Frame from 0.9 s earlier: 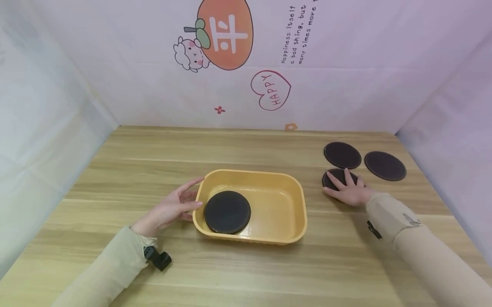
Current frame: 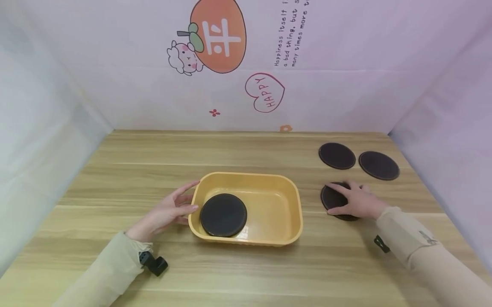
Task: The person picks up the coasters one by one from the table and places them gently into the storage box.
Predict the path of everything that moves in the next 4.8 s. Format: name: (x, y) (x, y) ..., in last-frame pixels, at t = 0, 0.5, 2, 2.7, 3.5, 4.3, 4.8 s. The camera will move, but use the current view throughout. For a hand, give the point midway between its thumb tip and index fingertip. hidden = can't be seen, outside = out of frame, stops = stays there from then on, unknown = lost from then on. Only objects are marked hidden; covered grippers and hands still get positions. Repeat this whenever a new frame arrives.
round black coaster: (341, 200) (340, 209) (331, 193) (314, 180) (264, 169) (224, 202) (223, 211)
right hand: (332, 198) (344, 202) (353, 185) (337, 174) (286, 158) (237, 186) (236, 196)

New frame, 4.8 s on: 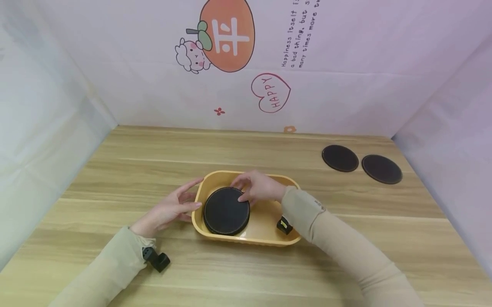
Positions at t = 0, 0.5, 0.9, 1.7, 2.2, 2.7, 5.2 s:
round black coaster: (382, 169) (382, 169) (382, 169) (382, 169) (382, 169) (382, 169) (378, 178)
right hand: (240, 196) (240, 198) (240, 198) (260, 173) (299, 174) (335, 181) (376, 181)

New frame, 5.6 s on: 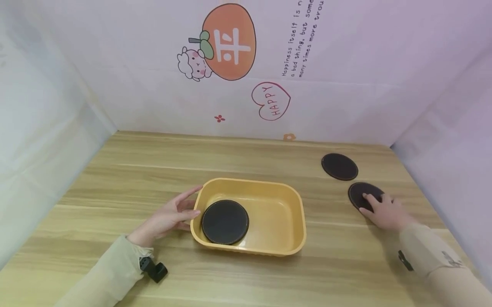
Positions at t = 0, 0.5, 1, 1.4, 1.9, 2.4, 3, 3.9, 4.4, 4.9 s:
round black coaster: (368, 199) (358, 208) (355, 211) (354, 211) (353, 215) (355, 218) (346, 200) (285, 174) (238, 191) (227, 206)
right hand: (368, 202) (359, 213) (355, 217) (348, 213) (351, 212) (364, 208) (366, 193) (304, 160) (254, 174) (239, 187)

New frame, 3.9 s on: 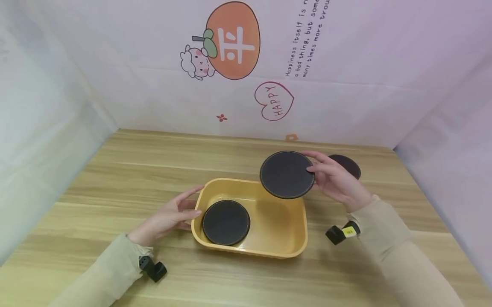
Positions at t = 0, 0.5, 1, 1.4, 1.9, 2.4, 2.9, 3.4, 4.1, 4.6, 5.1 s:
round black coaster: (288, 175) (240, 192) (229, 206) (225, 214) (227, 218) stops
right hand: (308, 161) (256, 175) (240, 188) (237, 196) (241, 203) (242, 206) (243, 205) (253, 185) (300, 185) (319, 186) (341, 171)

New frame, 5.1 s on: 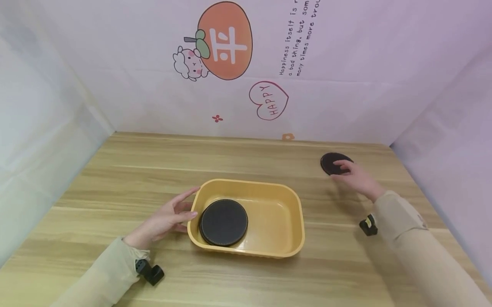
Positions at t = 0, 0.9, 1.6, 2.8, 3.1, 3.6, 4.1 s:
round black coaster: (338, 165) (339, 165) (339, 170) (336, 195) (338, 198) (338, 200) (339, 205)
right hand: (337, 169) (329, 162) (326, 173) (326, 202) (329, 206) (333, 200) (335, 200)

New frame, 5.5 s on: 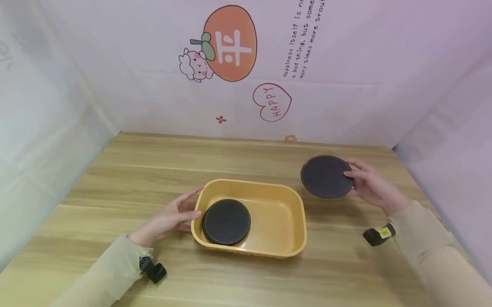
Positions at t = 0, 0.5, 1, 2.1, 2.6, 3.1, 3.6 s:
round black coaster: hidden (275, 165) (237, 186) (226, 218) stops

